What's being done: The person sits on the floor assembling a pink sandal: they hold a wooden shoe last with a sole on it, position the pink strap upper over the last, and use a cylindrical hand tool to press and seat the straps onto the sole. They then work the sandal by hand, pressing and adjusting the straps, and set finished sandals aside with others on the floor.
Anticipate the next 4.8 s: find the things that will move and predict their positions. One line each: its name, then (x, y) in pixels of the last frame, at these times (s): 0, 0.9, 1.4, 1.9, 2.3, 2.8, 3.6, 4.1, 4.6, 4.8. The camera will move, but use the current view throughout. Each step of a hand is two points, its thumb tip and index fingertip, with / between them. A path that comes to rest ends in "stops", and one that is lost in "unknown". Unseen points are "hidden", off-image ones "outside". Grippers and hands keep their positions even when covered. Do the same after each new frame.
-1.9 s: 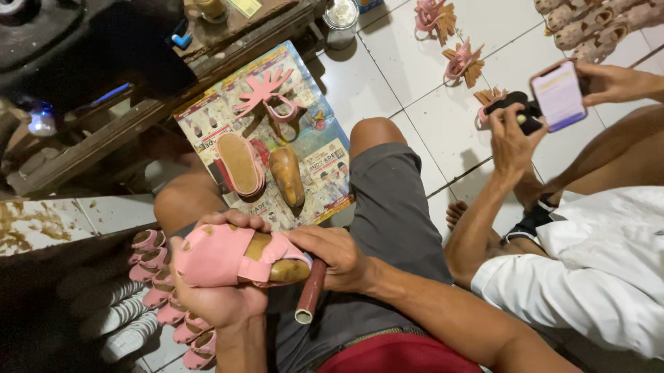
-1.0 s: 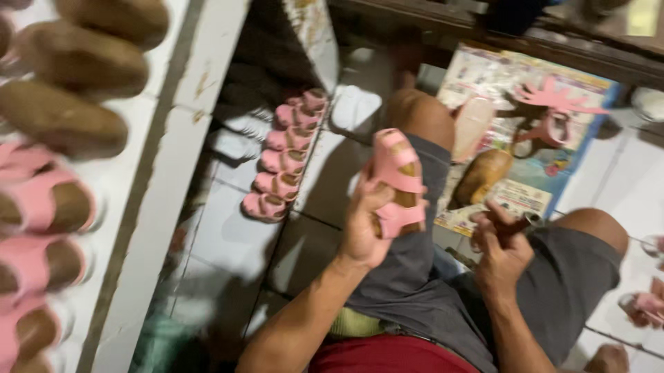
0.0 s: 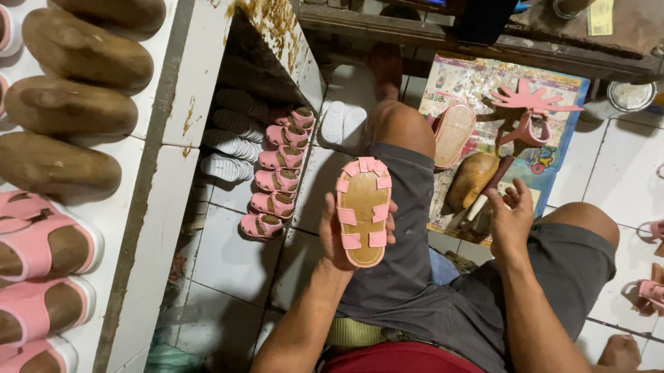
pink sandal on a wooden last: (363, 211) (381, 200) (316, 172) (300, 150) (285, 119) (295, 118) stops
wooden shoe last: (471, 180) (471, 180) (471, 180) (471, 180) (471, 180) (471, 180) (484, 196) (502, 213) (504, 229) (500, 239)
pink-edged sandal sole: (453, 134) (453, 134) (453, 134) (453, 134) (453, 134) (453, 134) (427, 127) (439, 185) (509, 180) (514, 187)
left hand: (322, 195)/(380, 186) (363, 207)/(381, 168) (308, 173)/(307, 158) (301, 134)/(277, 139) (283, 96)/(279, 108) (352, 117)/(335, 99) (438, 119)/(422, 88) (431, 181)/(432, 158) (532, 290)/(498, 176) (531, 301)/(497, 177)
right hand: (489, 180)/(518, 165) (520, 185)/(515, 178) (500, 191)/(496, 185) (500, 192)/(495, 184) (508, 204)/(506, 196) (448, 209)/(478, 189) (509, 206)/(493, 189) (491, 244)/(526, 218) (483, 272)/(533, 251) (487, 280)/(527, 261)

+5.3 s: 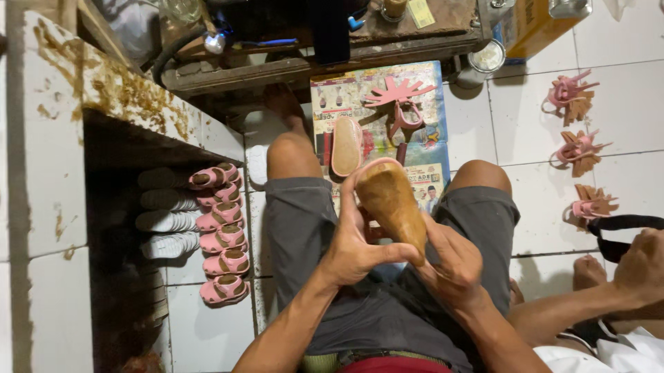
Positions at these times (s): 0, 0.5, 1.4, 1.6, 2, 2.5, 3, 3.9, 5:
wooden shoe last: (393, 208) (344, 177) (399, 205) (396, 206) (359, 188) (371, 208) (375, 214) (392, 302) (395, 363)
pink-edged sandal sole: (378, 166) (331, 138) (382, 157) (380, 159) hidden hidden hidden hidden hidden
pink multi-strap sandal upper: (398, 95) (398, 92) (454, 222) (448, 219) (448, 206) (369, 206) (380, 194) (390, 272) (393, 337)
left hand: (411, 255)/(374, 169) (348, 199)/(324, 144) (420, 259)/(376, 159) (422, 257)/(375, 162) (374, 213)/(338, 148) (392, 218)/(388, 179) (403, 235)/(403, 213) (403, 337)/(415, 273) outside/(411, 325)
right hand: (403, 245)/(420, 212) (401, 119)/(406, 111) (415, 234)/(432, 208) (414, 238)/(431, 210) (444, 212)/(458, 210) (400, 249)/(406, 240) (392, 259)/(410, 248) (411, 284)/(411, 278) (406, 355)/(402, 321)

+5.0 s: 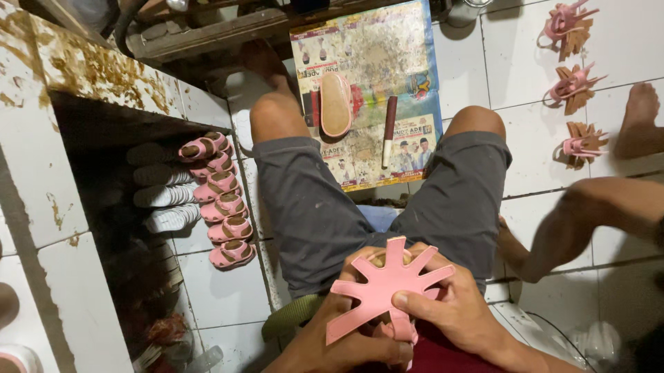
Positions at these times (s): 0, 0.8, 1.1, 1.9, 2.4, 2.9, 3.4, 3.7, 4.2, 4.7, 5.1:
wooden shoe last: (392, 306) (396, 304) (397, 305) (395, 306) (395, 308) (397, 308) (396, 308) (398, 309) (376, 319) (360, 317) (355, 320)
pink multi-strap sandal upper: (389, 284) (391, 274) (391, 276) (390, 275) (389, 278) (390, 278) (389, 278) (391, 279) (367, 293) (346, 294) (341, 298)
left hand: (397, 350)/(404, 273) (382, 295)/(379, 264) (388, 299)/(381, 264) (388, 294)/(388, 255) (389, 295)/(382, 263) (386, 299)/(378, 267) (386, 300)/(378, 267) (386, 299)/(381, 267) (361, 313)/(355, 266) (343, 313)/(358, 273) (337, 315)/(358, 276)
right hand: (402, 298)/(397, 269) (402, 288)/(395, 267) (403, 289)/(394, 266) (402, 289)/(391, 266) (404, 293)/(392, 266) (405, 292)/(389, 267) (403, 292)/(388, 263) (406, 293)/(391, 269) (393, 298)/(388, 283) (388, 287)/(385, 297) (382, 292)/(371, 298)

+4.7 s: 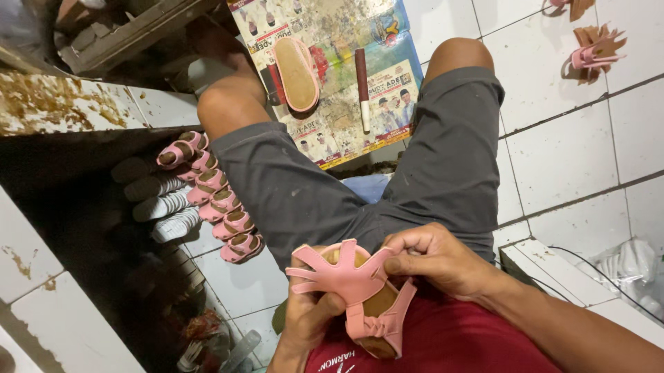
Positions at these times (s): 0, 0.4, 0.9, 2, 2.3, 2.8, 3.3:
wooden shoe last: (363, 298) (359, 302) (355, 315) (398, 291) (418, 282) (412, 272) (376, 255)
pink-edged sandal sole: (353, 250) (350, 255) (342, 264) hidden hidden hidden hidden
pink multi-strap sandal upper: (345, 278) (340, 282) (335, 296) (396, 259) (421, 252) (414, 239) (368, 220)
left hand: (340, 302)/(355, 253) (334, 305)/(356, 256) (329, 315)/(354, 268) (380, 289)/(388, 241) (391, 272)/(379, 270) (373, 248)/(381, 246) (345, 232)/(364, 217)
right hand: (389, 261)/(388, 271) (383, 268)/(374, 275) (374, 278)/(371, 283) (413, 277)/(385, 243) (439, 262)/(415, 229) (430, 250)/(405, 212) (377, 236)/(368, 202)

